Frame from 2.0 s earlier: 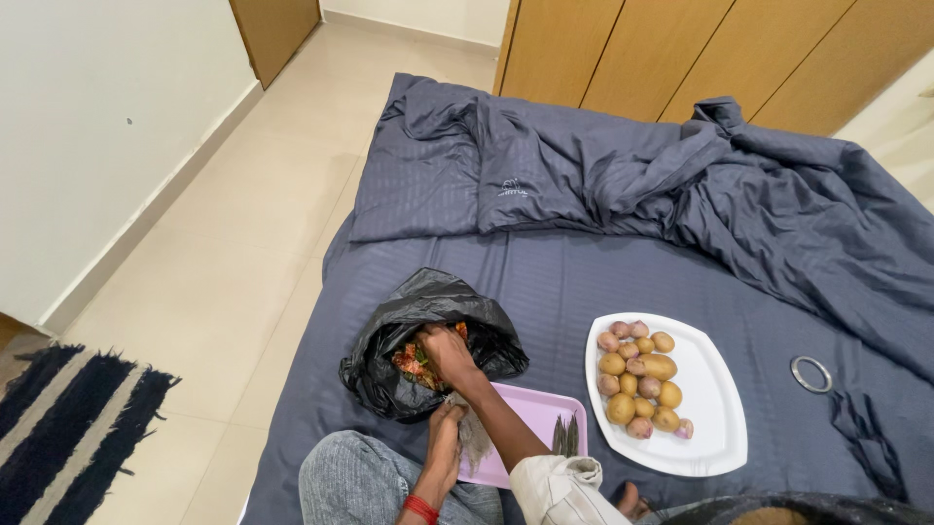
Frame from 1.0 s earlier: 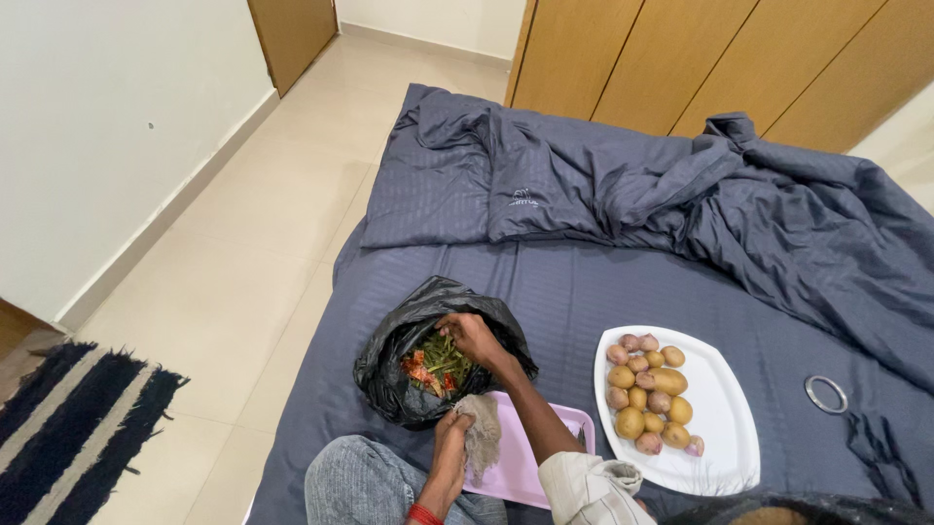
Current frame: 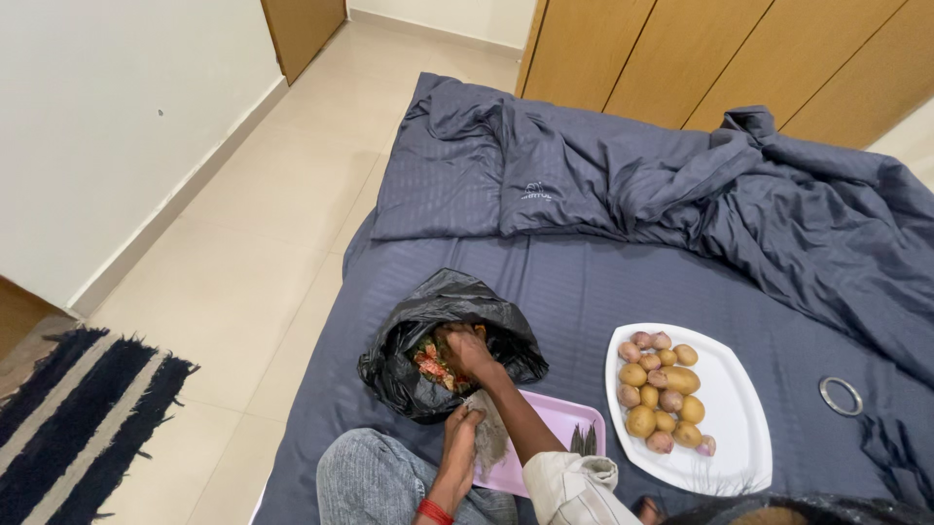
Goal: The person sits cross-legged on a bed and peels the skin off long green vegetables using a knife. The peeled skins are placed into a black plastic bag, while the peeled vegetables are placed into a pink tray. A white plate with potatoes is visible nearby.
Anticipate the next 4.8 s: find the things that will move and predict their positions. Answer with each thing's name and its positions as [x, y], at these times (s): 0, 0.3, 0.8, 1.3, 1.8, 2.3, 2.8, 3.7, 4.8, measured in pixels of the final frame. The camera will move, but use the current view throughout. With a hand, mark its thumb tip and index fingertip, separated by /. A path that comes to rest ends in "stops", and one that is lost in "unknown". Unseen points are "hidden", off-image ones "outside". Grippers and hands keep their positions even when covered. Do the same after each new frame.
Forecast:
grey cloth rag: [489, 429] [491, 425] [490, 424] [490, 424] [490, 424] [490, 429] [488, 428] [491, 434] [555, 462]
long green chili: hidden hidden hidden hidden hidden hidden hidden [536, 409] [551, 440]
left hand: [481, 411]/[488, 410] [481, 412]/[491, 401] [480, 413]/[487, 406] [480, 413]/[491, 406] [481, 413]/[492, 407] [481, 413]/[492, 406] [480, 414]/[489, 410] [484, 418]/[490, 416] [550, 446]/[557, 449]
right hand: [444, 352]/[437, 330] [452, 343]/[444, 332] [461, 339]/[457, 333] [479, 330]/[472, 320] [485, 368]/[473, 360] [471, 384]/[454, 379] [466, 375]/[462, 366] [537, 418]/[532, 416] [567, 466]/[559, 449]

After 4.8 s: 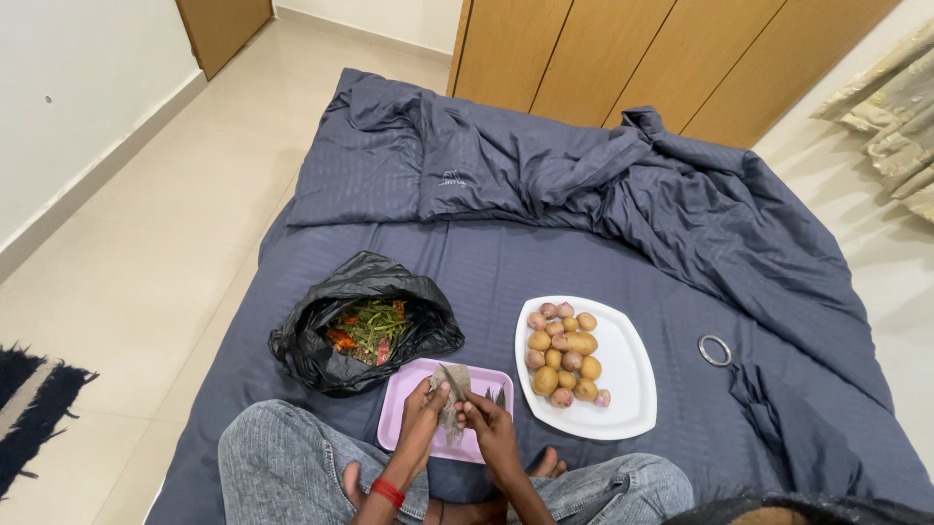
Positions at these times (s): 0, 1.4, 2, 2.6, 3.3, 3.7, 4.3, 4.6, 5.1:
right hand: [467, 405]/[461, 392] [455, 395]/[455, 395] [452, 400]/[448, 402] [457, 404]/[455, 394] [454, 407]/[453, 408] stops

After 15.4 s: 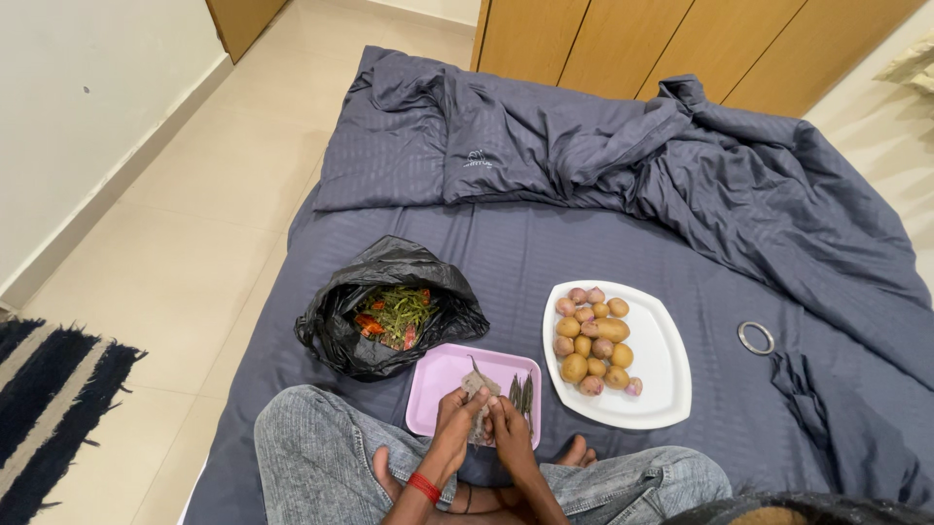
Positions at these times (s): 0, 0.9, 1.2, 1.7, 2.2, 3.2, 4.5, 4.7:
left hand: [485, 388]/[490, 400] [479, 386]/[484, 396] [469, 376]/[475, 385] [465, 378]/[471, 388] [465, 373]/[470, 383] [471, 376]/[476, 388] [481, 385]/[484, 400] [471, 377]/[476, 392]

